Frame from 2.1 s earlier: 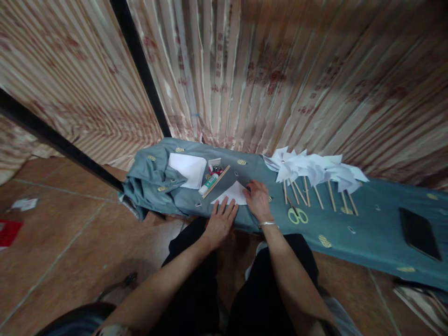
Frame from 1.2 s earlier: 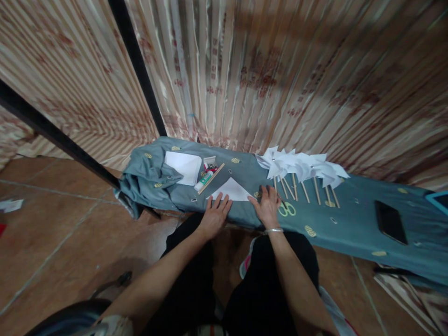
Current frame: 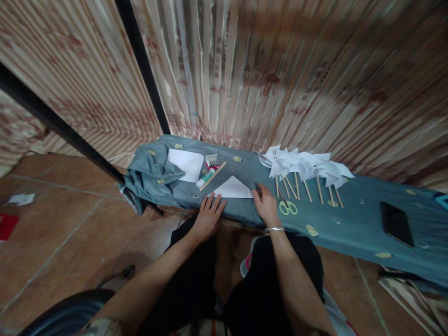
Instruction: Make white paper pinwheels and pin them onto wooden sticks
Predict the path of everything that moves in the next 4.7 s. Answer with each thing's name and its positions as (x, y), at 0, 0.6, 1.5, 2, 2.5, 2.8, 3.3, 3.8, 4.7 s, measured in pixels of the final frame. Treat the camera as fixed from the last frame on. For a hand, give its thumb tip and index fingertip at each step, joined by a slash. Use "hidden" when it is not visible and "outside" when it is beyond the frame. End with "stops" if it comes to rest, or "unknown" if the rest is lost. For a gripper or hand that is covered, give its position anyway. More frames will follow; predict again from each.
white paper square: (232, 189) (236, 190) (236, 190) (241, 193) (240, 191) (246, 200) (249, 203) (237, 199) (237, 202)
green-handled scissors: (286, 204) (286, 204) (285, 204) (285, 204) (298, 212) (285, 201) (278, 201) (271, 218) (268, 220)
left hand: (218, 220)/(225, 201) (218, 219)/(225, 202) (242, 190)/(238, 190) (247, 193)/(243, 195) (245, 193)/(242, 191) (251, 204)/(248, 201) (256, 203)/(252, 203) (243, 195)/(241, 197) (244, 198)/(241, 200)
right hand: (255, 191)/(256, 185) (254, 192)/(256, 190) (283, 200)/(282, 198) (288, 208)/(290, 205) (299, 221)/(297, 213) (283, 205)/(281, 196) (269, 204)/(268, 197) (269, 224)/(261, 219) (266, 227)/(258, 221)

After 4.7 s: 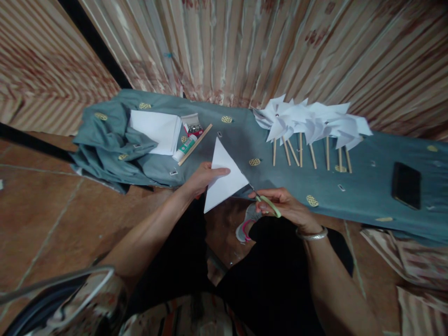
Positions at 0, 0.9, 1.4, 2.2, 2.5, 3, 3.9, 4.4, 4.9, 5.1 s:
white paper square: (223, 177) (223, 177) (224, 178) (225, 179) (225, 179) (225, 182) (224, 178) (225, 172) (228, 169) (227, 168)
green-handled scissors: (260, 198) (257, 195) (257, 196) (254, 195) (253, 194) (250, 192) (262, 184) (294, 185) (293, 176) (294, 174)
left hand: (231, 172)/(228, 174) (231, 173)/(229, 174) (232, 174)/(230, 175) (233, 176)/(232, 176) (232, 176)/(231, 177) (232, 177)/(231, 179) (232, 172)/(229, 174) (230, 163)/(225, 165) (229, 163)/(224, 163) (227, 162)/(223, 162)
right hand: (257, 208)/(249, 199) (251, 206)/(246, 196) (251, 206)/(246, 196) (247, 204)/(244, 194) (245, 205)/(242, 195) (241, 203)/(238, 194) (255, 189)/(257, 182) (294, 191)/(298, 185) (287, 183)/(292, 176) (288, 181)/(296, 173)

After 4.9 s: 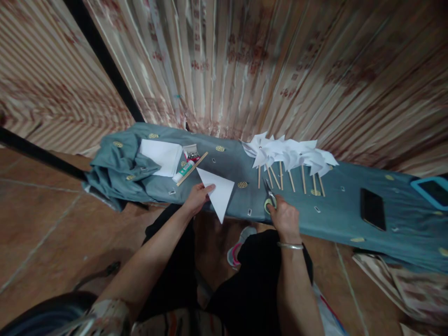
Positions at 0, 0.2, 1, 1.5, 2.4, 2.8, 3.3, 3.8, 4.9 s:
white paper square: (219, 190) (219, 190) (215, 192) (226, 191) (234, 199) (224, 194) (225, 192) (221, 193) (216, 188)
left hand: (220, 186)/(216, 186) (218, 185)/(216, 184) (205, 177)/(214, 176) (204, 181)/(209, 179) (212, 209)/(221, 206) (203, 198)/(211, 200) (222, 204)/(234, 202) (213, 211)/(221, 209) (205, 196)/(209, 182)
right hand: (270, 204)/(275, 198) (271, 202)/(278, 196) (245, 195)/(245, 192) (235, 191)/(237, 186) (251, 190)/(252, 184) (247, 201)/(241, 185) (244, 204)/(236, 186) (233, 208)/(227, 207) (226, 183)/(225, 183)

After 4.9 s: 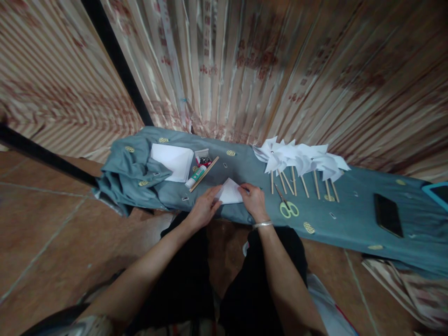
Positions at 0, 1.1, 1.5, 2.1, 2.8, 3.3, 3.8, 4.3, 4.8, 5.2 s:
right hand: (240, 188)/(238, 188) (240, 186)/(238, 186) (240, 185)/(238, 186) (240, 185)/(238, 186) (238, 194)/(253, 181) (245, 197)/(263, 187) (256, 199)/(270, 190) stops

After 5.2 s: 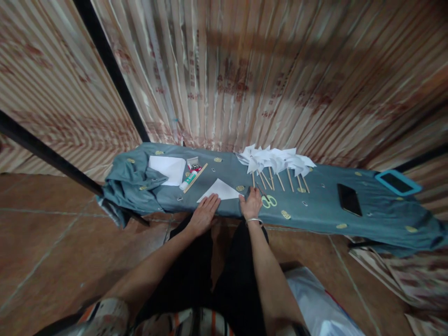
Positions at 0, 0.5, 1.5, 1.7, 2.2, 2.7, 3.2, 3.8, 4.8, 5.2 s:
white paper square: (220, 191) (220, 189) (220, 189) (219, 190) (219, 190) (219, 189) (227, 178) (223, 178) stops
left hand: (216, 216)/(221, 199) (216, 215)/(221, 199) (215, 214)/(221, 198) (214, 215)/(220, 199) (214, 216)/(220, 200) (214, 215)/(220, 199) (216, 205)/(213, 185) (215, 198)/(216, 180) (214, 201)/(218, 197) (219, 203)/(225, 194)
right hand: (243, 195)/(251, 187) (248, 195)/(251, 187) (242, 196)/(242, 187) (242, 196)/(242, 187) (237, 191)/(238, 186) (232, 194)/(229, 189) (241, 187)/(238, 186) (224, 200)/(225, 192) (229, 192)/(227, 191) (229, 191)/(226, 191)

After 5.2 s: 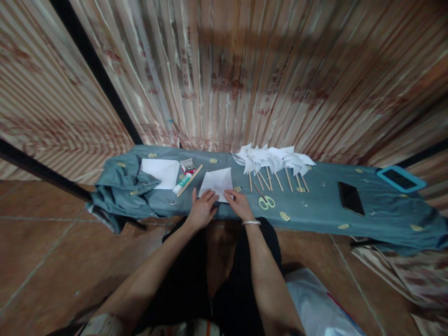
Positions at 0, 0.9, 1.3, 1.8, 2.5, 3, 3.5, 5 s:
white paper square: (217, 183) (219, 182) (218, 185) (211, 185) (211, 182) (218, 185) (224, 192) (216, 180)
green-handled scissors: (265, 200) (265, 200) (265, 200) (263, 199) (262, 201) (246, 199) (246, 195) (237, 201)
left hand: (214, 207)/(220, 197) (223, 189)/(218, 185) (222, 191)/(216, 185) (219, 191)/(214, 185) (218, 189)/(213, 185) (224, 192)/(218, 188) (226, 199)/(220, 193) (218, 188)/(213, 184)
right hand: (224, 194)/(222, 194) (223, 196)/(220, 195) (232, 198)/(230, 202) (263, 200)/(262, 196) (262, 203)/(263, 201) (240, 200)/(245, 193) (239, 193)/(244, 192) (231, 198)/(230, 199)

